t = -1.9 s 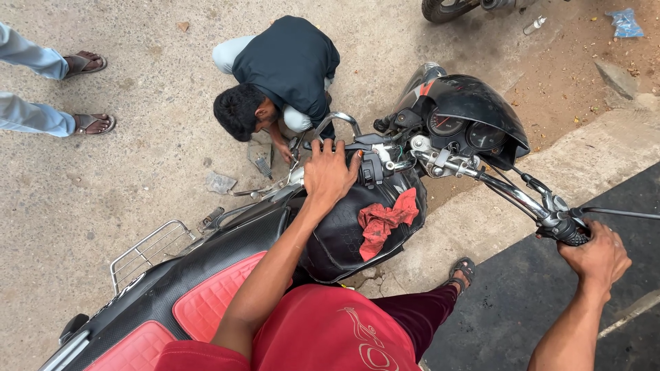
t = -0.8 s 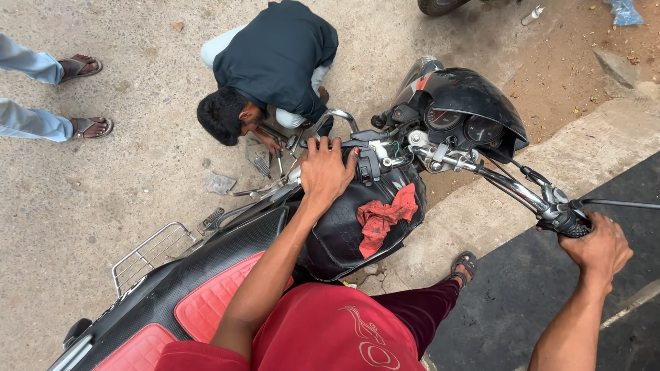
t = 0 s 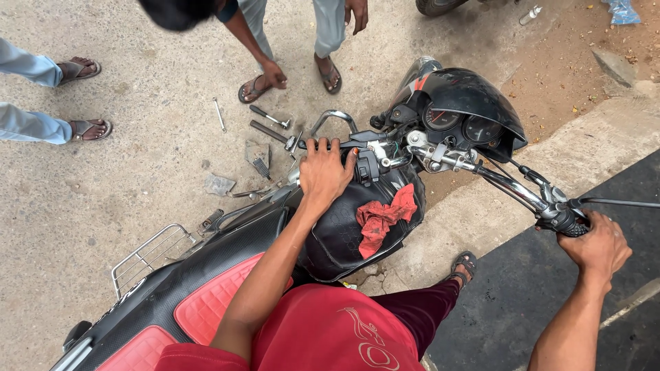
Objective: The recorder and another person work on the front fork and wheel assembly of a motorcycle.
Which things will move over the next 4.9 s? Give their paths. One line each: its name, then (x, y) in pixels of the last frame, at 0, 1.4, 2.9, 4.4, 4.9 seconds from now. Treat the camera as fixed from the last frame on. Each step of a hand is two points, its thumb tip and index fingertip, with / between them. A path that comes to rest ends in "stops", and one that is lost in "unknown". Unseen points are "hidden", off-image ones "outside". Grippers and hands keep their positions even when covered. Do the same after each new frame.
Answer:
black motorcycle with red seat: (342, 223) (340, 224) (342, 234) (365, 226) (364, 228)
left hand: (355, 152)/(335, 148) (355, 153)/(335, 150) (347, 158)/(328, 152) (337, 156)/(318, 146) (336, 157)/(317, 148)
right hand: (563, 230)/(583, 217) (562, 233)/(581, 220) (553, 233)/(567, 214) (565, 235)/(576, 215) (563, 237)/(573, 215)

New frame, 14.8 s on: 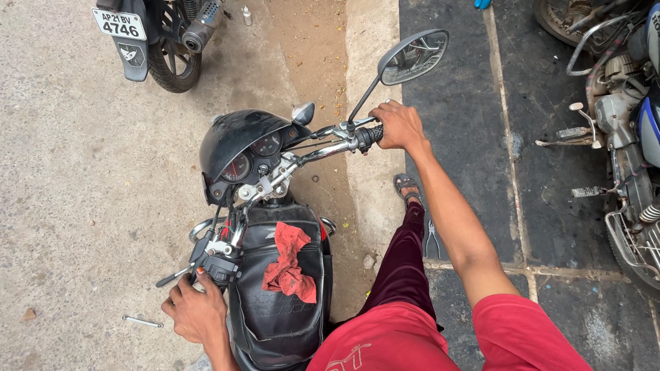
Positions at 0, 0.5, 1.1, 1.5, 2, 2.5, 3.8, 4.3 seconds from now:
black motorcycle with red seat: (278, 284) (279, 284) (279, 285) (274, 287) (269, 298) (270, 307) (276, 315) (285, 321)
right hand: (386, 137)/(375, 118) (386, 136)/(374, 117) (386, 135)/(374, 117) (383, 136)/(371, 118) (378, 140)/(368, 123) (379, 141)/(369, 122) (401, 126)/(398, 106) (399, 125)/(396, 103)

